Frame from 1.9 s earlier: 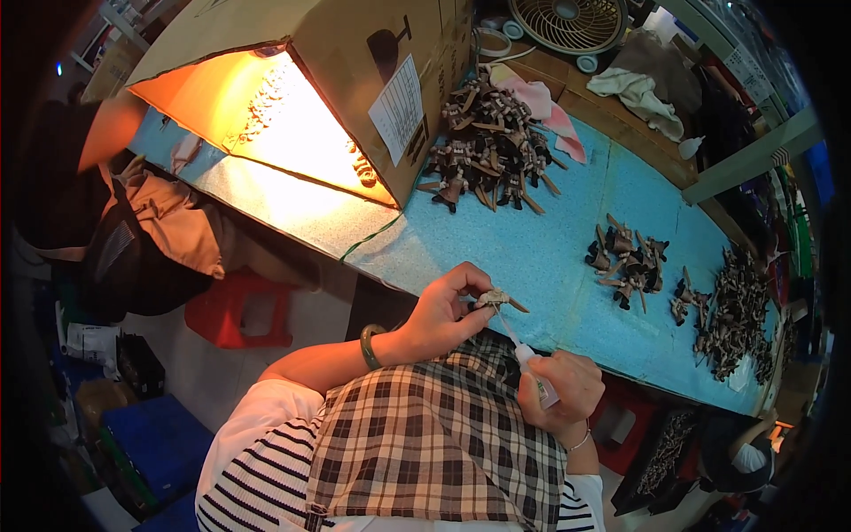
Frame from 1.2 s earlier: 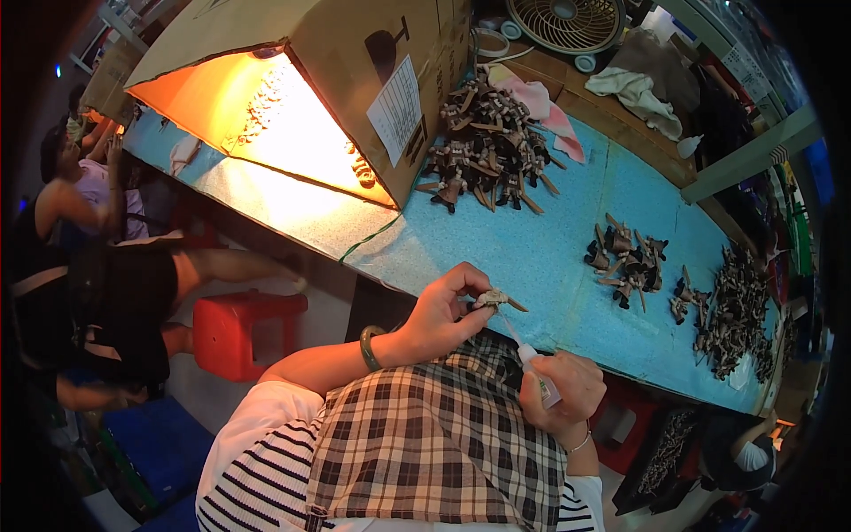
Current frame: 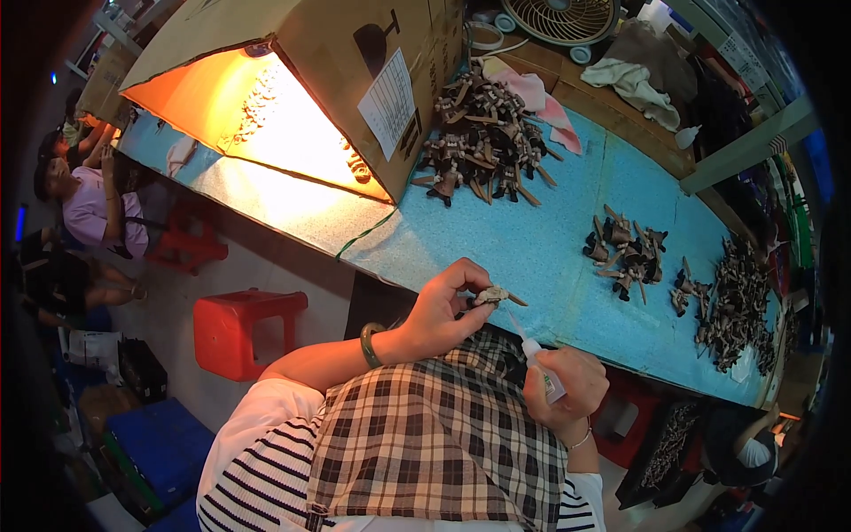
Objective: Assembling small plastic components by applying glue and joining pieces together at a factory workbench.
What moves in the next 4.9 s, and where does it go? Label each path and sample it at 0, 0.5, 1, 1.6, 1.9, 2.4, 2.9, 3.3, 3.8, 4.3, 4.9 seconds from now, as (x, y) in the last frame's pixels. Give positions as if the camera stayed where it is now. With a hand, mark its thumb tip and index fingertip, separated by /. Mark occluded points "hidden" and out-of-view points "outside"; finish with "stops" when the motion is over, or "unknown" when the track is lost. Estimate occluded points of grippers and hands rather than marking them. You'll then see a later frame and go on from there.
small brown figurine body: (489, 295) (488, 293) (487, 294) (483, 295) (481, 294) (481, 291) (478, 285) (483, 283) (449, 278) (262, 287) (266, 317)
white glue bottle: (543, 368) (543, 370) (538, 371) (534, 367) (532, 367) (555, 365) (675, 328) (660, 306) hidden hidden hidden
left hand: (491, 310)/(490, 290) (487, 310)/(488, 289) (490, 307)/(487, 288) (484, 301)/(480, 286) (482, 301)/(480, 287) (482, 301)/(479, 284) (477, 298)/(480, 279) (478, 294)/(483, 278) (451, 289)/(446, 273) (274, 294)/(259, 289) (274, 320)/(261, 316)
right hand: (534, 368)/(542, 357) (533, 369)/(542, 357) (529, 371)/(536, 359) (525, 366)/(531, 355) (524, 367)/(529, 355) (546, 367)/(560, 348) (671, 331)/(683, 315) (648, 303)/(660, 296) (633, 340)/(645, 325) (312, 199)/(307, 190) (297, 107)/(294, 97)

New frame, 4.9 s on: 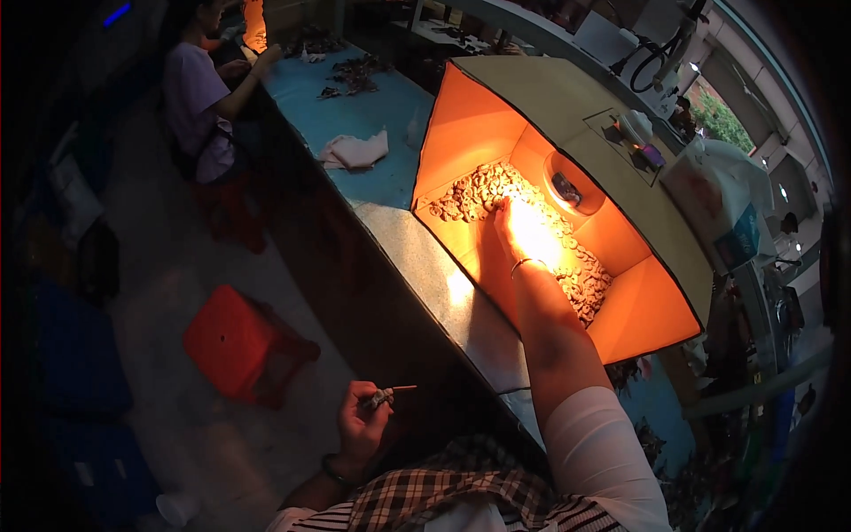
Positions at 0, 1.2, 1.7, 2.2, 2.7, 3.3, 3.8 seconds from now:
small brown figurine body: (380, 398) (573, 444) (580, 446) (584, 453) stops
left hand: (387, 405)/(378, 395) (567, 451)/(577, 441) (576, 451)/(584, 442) (580, 458)/(588, 449) (578, 460)/(588, 451) (576, 461)/(583, 453) (572, 473)/(584, 457)
right hand: (484, 216)/(485, 204) (593, 472)/(602, 466) (591, 468)/(597, 465) (596, 463)/(607, 460) (593, 467)/(600, 461) (587, 472)/(593, 463) (597, 460)/(597, 456)

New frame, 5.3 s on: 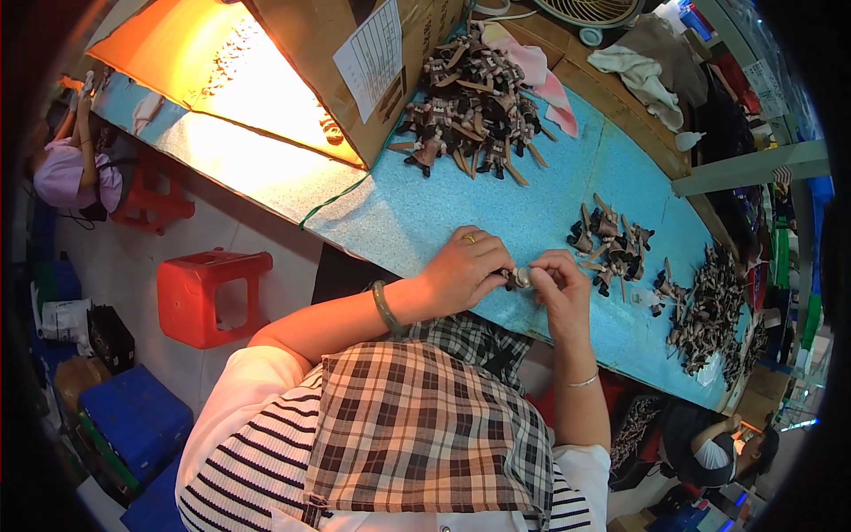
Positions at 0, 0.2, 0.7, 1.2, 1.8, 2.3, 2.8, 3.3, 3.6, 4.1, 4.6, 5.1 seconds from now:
small beige figurine head piece: (524, 277) (523, 266) (523, 264) (525, 261) (523, 259) (522, 259) (520, 259) (522, 263) (520, 261) (517, 266) (522, 268) (527, 263)
left hand: (501, 284)/(505, 271) (502, 281)/(507, 266) (502, 272)/(515, 260) (503, 269)/(523, 260) (502, 270)/(522, 260) (496, 270)/(517, 265) (496, 270)/(518, 264) (497, 270)/(520, 260) (493, 269)/(520, 261) (501, 276)/(513, 265) (504, 277)/(509, 265) (509, 272)/(520, 261)

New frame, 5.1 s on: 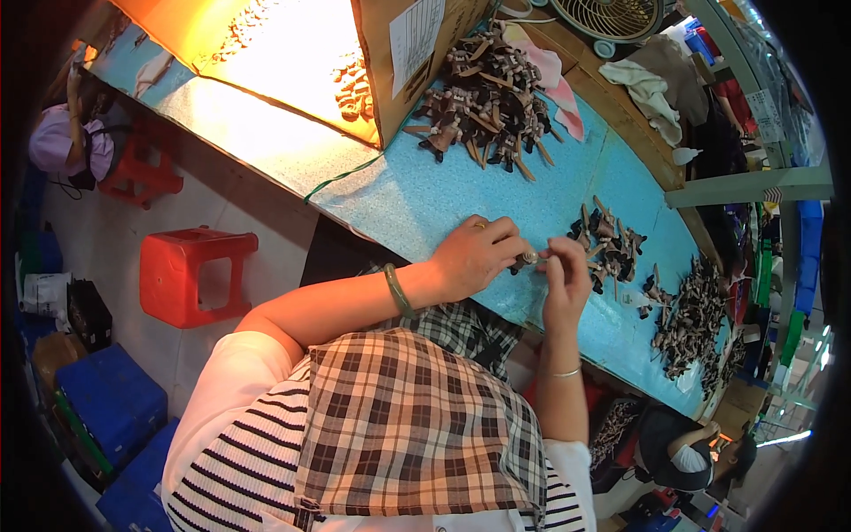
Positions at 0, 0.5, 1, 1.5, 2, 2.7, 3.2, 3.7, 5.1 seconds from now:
small brown figurine body: (521, 259) (517, 257) (513, 257) (510, 260) (508, 266) (505, 274) stops
small beige figurine head piece: (529, 255) (529, 244) (524, 244) (520, 250) (519, 257) (512, 263) (511, 266) stops
left hand: (511, 263)/(523, 252) (504, 255)/(528, 245) (497, 253)/(517, 242) (497, 256)/(516, 247) (493, 261)/(515, 249) (484, 273)/(511, 265) (481, 277)/(504, 271) (480, 279)/(505, 267) (495, 282)/(509, 262)
right hand: (537, 262)/(538, 247) (528, 273)/(533, 251) (524, 274)/(528, 250) (528, 271)/(538, 253) (514, 277)/(528, 262) (511, 282)/(520, 271) (512, 286)/(519, 275) (521, 290)/(521, 276) (519, 295)/(526, 263)

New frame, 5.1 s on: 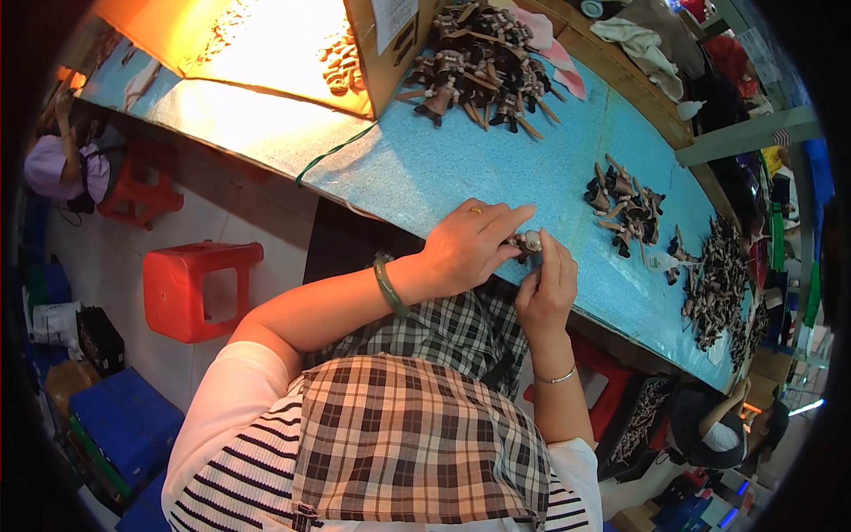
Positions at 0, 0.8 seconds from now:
small brown figurine body: (523, 245) (537, 234)
small beige figurine head piece: (533, 241) (545, 225)
right hand: (541, 268)/(545, 230) (536, 242)/(547, 223)

